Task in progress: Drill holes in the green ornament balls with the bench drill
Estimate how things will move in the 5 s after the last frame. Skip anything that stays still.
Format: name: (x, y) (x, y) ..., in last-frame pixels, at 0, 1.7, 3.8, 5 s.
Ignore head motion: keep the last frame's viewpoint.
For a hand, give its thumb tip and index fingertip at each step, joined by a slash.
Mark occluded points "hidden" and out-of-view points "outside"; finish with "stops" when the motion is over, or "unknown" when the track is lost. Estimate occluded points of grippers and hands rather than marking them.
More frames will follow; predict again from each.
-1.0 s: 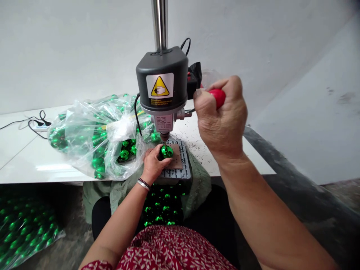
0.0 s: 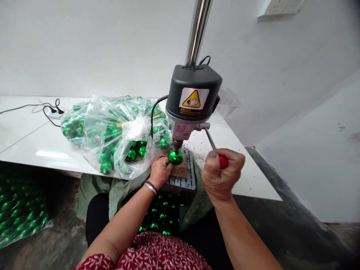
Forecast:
drill feed lever with red knob: (222, 161) (236, 88) stops
left hand: (170, 162)/(173, 162) (140, 210)/(145, 206) (126, 195)/(121, 183) (149, 221)/(153, 206)

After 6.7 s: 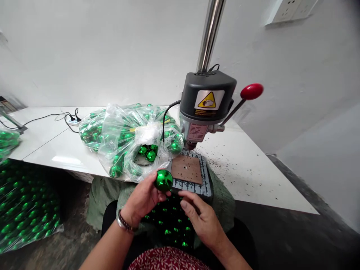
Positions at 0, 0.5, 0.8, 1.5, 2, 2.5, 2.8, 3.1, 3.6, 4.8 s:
shiny green ornament ball: (164, 180) (177, 176) (178, 161) (183, 160) (186, 164) stops
left hand: (158, 172)/(165, 170) (184, 181)/(181, 173) (184, 162)/(181, 159) (189, 163)/(183, 157) (191, 169)/(184, 156) (191, 170)/(187, 157) stops
right hand: (181, 202)/(175, 195) (196, 193)/(192, 183) (208, 197)/(200, 195) (211, 201)/(203, 199) (212, 200)/(204, 199) (256, 137)/(247, 139) (274, 58)/(251, 82) (231, 70)/(237, 97) (256, 52)/(239, 78) (239, 82)/(235, 100)

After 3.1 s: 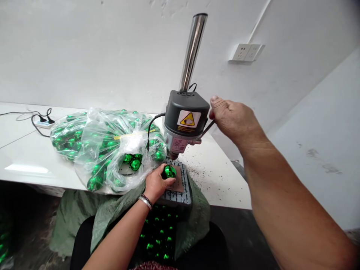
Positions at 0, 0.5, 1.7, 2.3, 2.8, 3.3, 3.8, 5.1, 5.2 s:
drill feed lever with red knob: (220, 114) (220, 114) (221, 115) (225, 147) (224, 153) (221, 163) (224, 154) (228, 123) (227, 123)
left hand: (174, 179)/(171, 168) (173, 179)/(170, 168) (174, 180)/(169, 168) (174, 179)/(169, 168) (174, 179)/(170, 169) (174, 179)/(169, 170) (174, 179)/(169, 169) (135, 171)/(134, 160) (140, 167)/(136, 155)
right hand: (206, 95)/(211, 117) (224, 84)/(213, 101) (212, 105)/(209, 119) (215, 138)/(218, 144) (214, 144)/(215, 149) (211, 153)/(211, 155) (212, 143)/(213, 146) (217, 114)/(218, 119) (216, 114)/(217, 119)

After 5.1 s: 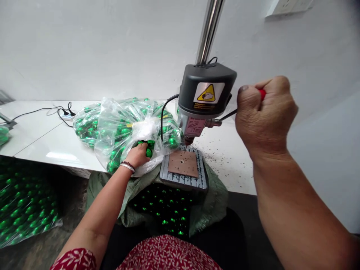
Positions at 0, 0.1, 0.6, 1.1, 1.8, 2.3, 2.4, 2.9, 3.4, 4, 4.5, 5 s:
drill feed lever with red knob: (260, 94) (259, 95) (259, 94) (259, 93) (261, 95) (261, 114) (259, 121) (252, 136) (247, 145) (260, 100) stops
shiny green ornament ball: (144, 146) (149, 146) (176, 157) (178, 156) (183, 158) (183, 159) (183, 159) (183, 159) (184, 159) (180, 167) hidden hidden
left hand: (148, 157)/(147, 147) (153, 153)/(148, 142) (182, 159)/(176, 154) (182, 160)/(174, 149) (187, 163)/(181, 151) (187, 164)/(181, 152) (187, 164)/(181, 152) (187, 165)/(181, 152) (187, 165)/(182, 153) (183, 174)/(180, 162) (149, 147)/(152, 143) (155, 149)/(152, 142)
right hand: (245, 85)/(245, 93) (243, 86)/(245, 92) (247, 82)/(245, 92) (244, 83)/(249, 93) (244, 85)/(248, 94) (248, 103)/(246, 110) (245, 111)/(245, 115) (238, 127)/(242, 131) (230, 140)/(236, 141) (245, 89)/(248, 97) (248, 92)/(247, 96) (242, 94)/(246, 97)

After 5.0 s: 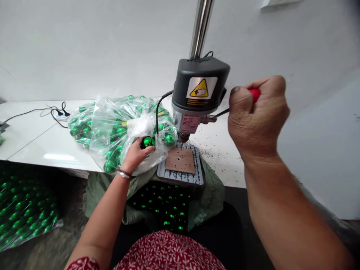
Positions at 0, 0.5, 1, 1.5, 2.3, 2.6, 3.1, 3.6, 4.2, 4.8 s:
drill feed lever with red knob: (254, 95) (252, 95) (251, 94) (252, 95) (249, 94) (247, 93) (251, 96) (248, 124) (239, 140) (230, 151)
shiny green ornament ball: (148, 143) (172, 156) (174, 153) (180, 155) (177, 153) (176, 152) (179, 155) stops
left hand: (152, 148)/(149, 140) (178, 160)/(172, 150) (179, 156)/(173, 147) (184, 161)/(179, 149) unknown
right hand: (236, 89)/(240, 92) (235, 87)/(240, 92) (233, 86)/(241, 90) (236, 86)/(244, 93) (233, 87)/(241, 89) (232, 86)/(239, 87) (234, 88)/(240, 92) (233, 113)/(239, 117) (226, 132)/(229, 134) (219, 140)/(225, 140)

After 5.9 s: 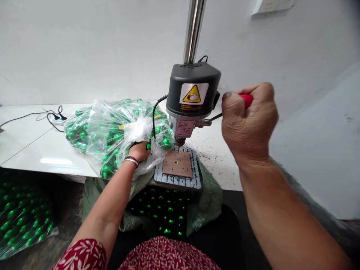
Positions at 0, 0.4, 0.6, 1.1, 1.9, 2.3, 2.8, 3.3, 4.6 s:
drill feed lever with red knob: (245, 100) (245, 102) (245, 100) (243, 98) (241, 88) (246, 106) (246, 122) (239, 141) (247, 94)
shiny green ornament ball: (147, 146) (146, 158) (160, 163) (170, 155) (176, 159) (177, 159) (178, 159) (178, 160) hidden
left hand: (149, 151)/(148, 146) (145, 157)/(146, 148) (157, 160)/(160, 154) (175, 158)/(170, 151) (180, 164)/(174, 153) (182, 165)/(177, 154) (182, 165)/(177, 154) (182, 165)/(177, 154) (134, 156)/(139, 152)
right hand: (229, 94)/(234, 99) (228, 92)/(233, 99) (227, 93)/(232, 99) (226, 91)/(234, 95) (226, 83)/(233, 89) (227, 98)/(235, 104) (230, 115)/(233, 120) (225, 132)/(229, 136) (235, 89)/(232, 96)

